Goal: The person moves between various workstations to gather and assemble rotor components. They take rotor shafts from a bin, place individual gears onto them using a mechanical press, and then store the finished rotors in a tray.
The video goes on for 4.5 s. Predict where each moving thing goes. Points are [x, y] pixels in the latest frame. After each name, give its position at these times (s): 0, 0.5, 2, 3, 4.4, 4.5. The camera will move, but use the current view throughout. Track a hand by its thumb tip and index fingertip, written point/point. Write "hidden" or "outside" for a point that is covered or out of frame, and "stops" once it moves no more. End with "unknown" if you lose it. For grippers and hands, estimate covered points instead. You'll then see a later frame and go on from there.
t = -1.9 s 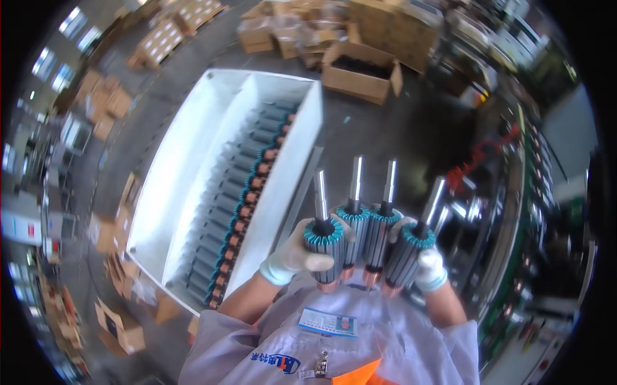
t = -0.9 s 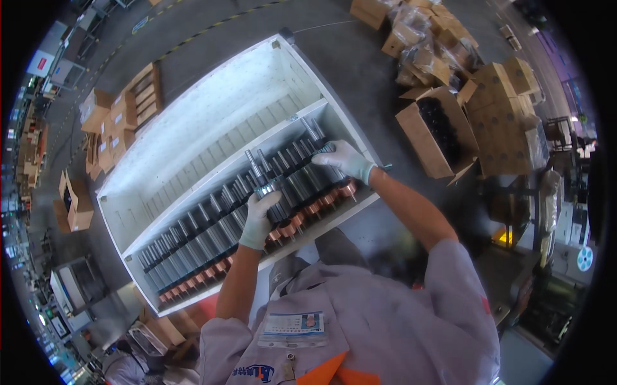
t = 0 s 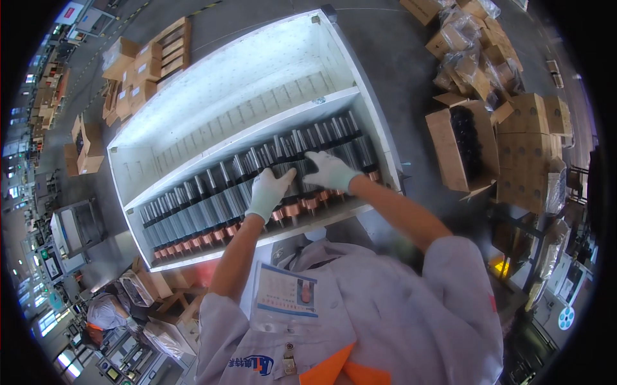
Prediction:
pair of rotors with teal ends: [281, 180] [279, 176] hidden hidden [295, 177] [295, 177]
three rotors with teal ends: hidden hidden outside outside [339, 161] [337, 163]
left hand: [294, 172]/[277, 180] [287, 179]/[289, 156] outside outside [331, 160]/[329, 153] [326, 156]/[326, 157]
right hand: [305, 179]/[307, 154] [301, 176]/[304, 152] outside outside [344, 157]/[339, 149] [343, 157]/[342, 148]

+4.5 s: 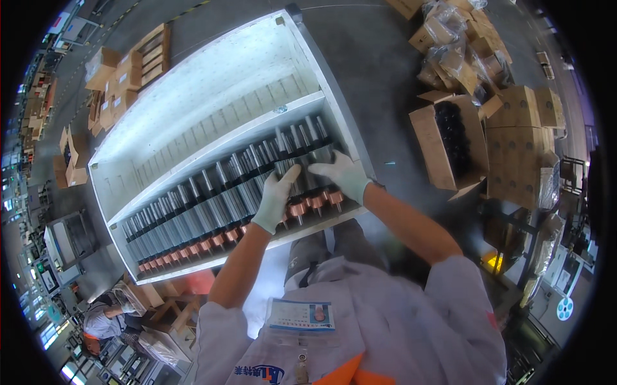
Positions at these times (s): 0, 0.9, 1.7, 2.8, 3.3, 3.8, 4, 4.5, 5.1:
copper commutator ring: hidden hidden hidden [515, 333] [525, 324] [502, 347] stops
assembled rotor with steel shaft: hidden hidden [503, 350] [503, 350] [501, 356] [486, 358] [463, 368] [463, 369] [482, 366]
left hand: [295, 167]/[296, 166] [294, 130]/[281, 109] [514, 303]/[513, 304] [512, 329]/[510, 328] [522, 319]/[521, 318] [498, 345]/[498, 345] [495, 345]/[495, 346] [489, 346]/[491, 344] [514, 333]/[513, 337]
right hand: [313, 168]/[313, 157] [433, 234]/[433, 213] [506, 310]/[506, 314] [505, 334]/[502, 337] [503, 352]/[496, 358] [483, 351]/[474, 358] [460, 362]/[449, 370] [456, 365]/[449, 376] [499, 329]/[499, 331]

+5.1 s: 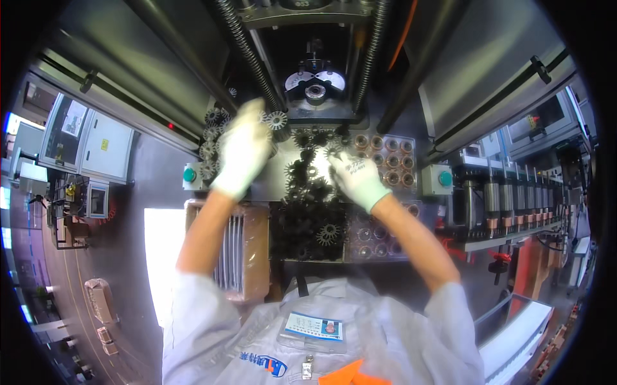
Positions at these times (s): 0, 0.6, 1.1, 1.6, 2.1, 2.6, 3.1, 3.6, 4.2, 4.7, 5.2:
black star-shaped end cap: [334, 154] [338, 179] [334, 168] [309, 65] [311, 61] [308, 63] hidden hidden hidden hidden hidden
slotted steel rotor core: hidden [224, 191] [225, 194] [238, 172] [243, 146] [287, 68] [302, 47] [312, 64] [310, 70] stops
black star-shaped end cap: hidden hidden hidden hidden hidden hidden hidden [328, 150] [325, 159] [313, 56] [312, 61]
steel shaft: hidden hidden hidden hidden hidden hidden hidden hidden [228, 232] [221, 248] [215, 177]
left hand: [263, 126]/[257, 104] [227, 201]/[224, 186] [228, 212]/[223, 202] [239, 192]/[223, 183] [263, 150]/[245, 142] [281, 80]/[266, 74] [303, 55]/[298, 40] [308, 69]/[308, 54] [238, 232]/[231, 218] [234, 264]/[234, 259] [238, 194]/[236, 186]
right hand: [338, 173]/[333, 162] [348, 179]/[343, 174] [346, 166]/[339, 151] [317, 61]/[313, 51] [320, 60]/[314, 51] [318, 60]/[309, 51] [336, 123]/[337, 108] [332, 163]/[328, 152] [331, 158]/[321, 149] [322, 58]/[318, 49] [334, 75]/[315, 59]

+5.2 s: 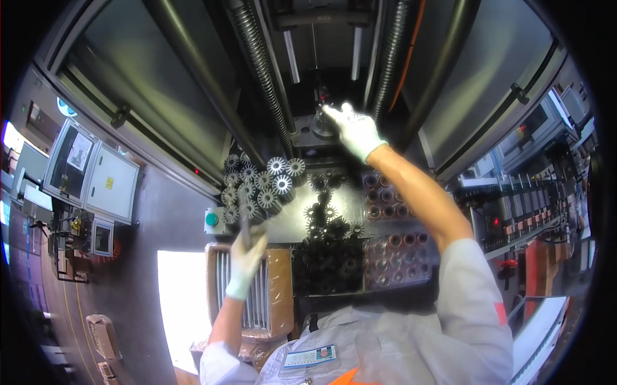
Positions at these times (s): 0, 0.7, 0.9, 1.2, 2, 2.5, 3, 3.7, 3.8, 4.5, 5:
steel shaft: [244, 219] [315, 42] [311, 44] [334, 68] [334, 68] hidden hidden hidden hidden hidden hidden
copper commutator ring: hidden hidden hidden hidden [394, 243] [282, 353] [265, 384] [256, 370] [257, 369] [273, 355] [301, 338]
pair of slotted steel rotor cores: hidden hidden hidden hidden hidden outside [234, 368] [238, 271] [245, 262] [268, 207] [273, 220]
left hand: [264, 235]/[261, 228] [326, 37]/[321, 52] [320, 39]/[312, 51] [371, 225]/[370, 212] [402, 249]/[393, 243] [289, 359]/[280, 354] outside [262, 375]/[255, 374] [263, 374]/[255, 373] [279, 360]/[271, 358] [305, 344]/[298, 339]
right hand: [344, 123]/[327, 109] [442, 275]/[439, 268] [449, 254]/[449, 242] [455, 211]/[454, 193] [411, 266]/[408, 256] [294, 348]/[278, 350] [247, 367]/[230, 366] [251, 271]/[225, 264] [259, 260]/[233, 252] [284, 211]/[261, 213] [293, 272]/[276, 266]

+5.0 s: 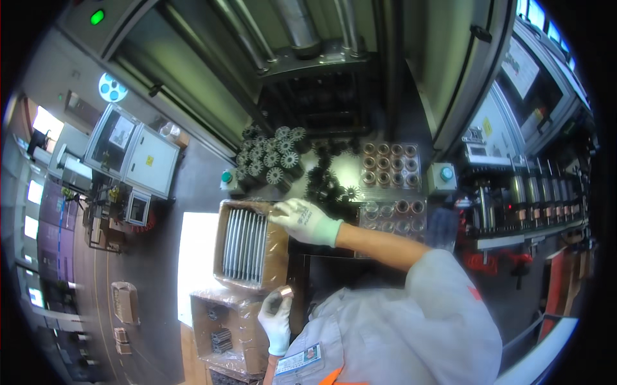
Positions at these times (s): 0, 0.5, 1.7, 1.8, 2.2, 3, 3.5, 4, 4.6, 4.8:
slotted steel rotor core: hidden hidden [332, 108] [327, 106] [324, 93] [507, 187] [497, 185] stops
copper commutator ring: [286, 292] [322, 254] [295, 231] [294, 230] [286, 196] [331, 106] [333, 108] [334, 109] hidden hidden
left hand: [288, 298]/[283, 293] [318, 261]/[320, 257] [296, 239]/[300, 235] [296, 239]/[299, 235] [289, 207]/[289, 206] [333, 113]/[331, 109] [341, 123]/[333, 114] [292, 134]/[290, 117] [276, 194]/[277, 180] [278, 196]/[279, 181]
right hand: [288, 224]/[273, 216] [348, 228]/[347, 220] [320, 106]/[341, 93] [318, 103]/[339, 90] [312, 94]/[332, 84] [493, 188]/[510, 188] [497, 194]/[510, 178] [351, 192]/[351, 175] [340, 178]/[339, 172] [347, 186]/[343, 180]

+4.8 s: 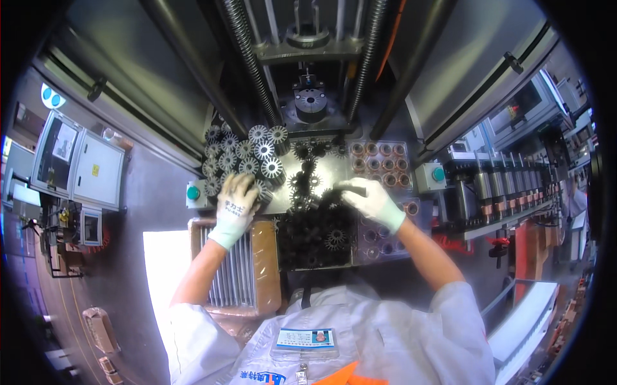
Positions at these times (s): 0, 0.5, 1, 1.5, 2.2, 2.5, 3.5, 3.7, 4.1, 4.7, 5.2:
black star-shaped end cap: [334, 195] [311, 75] [311, 88] hidden hidden hidden hidden hidden hidden hidden hidden
slotted steel rotor core: [243, 191] [253, 193] [279, 133] [309, 64] [311, 86] stops
black star-shaped end cap: hidden hidden hidden [321, 191] [334, 186] [326, 167] [314, 76] [307, 82] stops
steel shaft: hidden hidden hidden hidden hidden [231, 242] [227, 201] [271, 94] [292, 9] [300, 24] [300, 24]
left hand: [256, 208]/[257, 191] [255, 212]/[242, 202] [279, 150]/[266, 139] [312, 70]/[303, 57] [244, 190]/[237, 188] [236, 239]/[228, 232] [243, 216]/[237, 207] [287, 111]/[286, 109] [312, 11]/[308, 23] [323, 83]/[299, 59] [409, 267]/[412, 254]
right hand: [343, 194]/[336, 187] [325, 81]/[320, 66] [323, 87]/[323, 76] [329, 202]/[323, 193] [337, 187]/[336, 182] [329, 164]/[322, 153] [330, 87]/[313, 74] [335, 105]/[325, 88] [425, 228]/[422, 218] [468, 168]/[475, 151] [441, 190]/[436, 177]

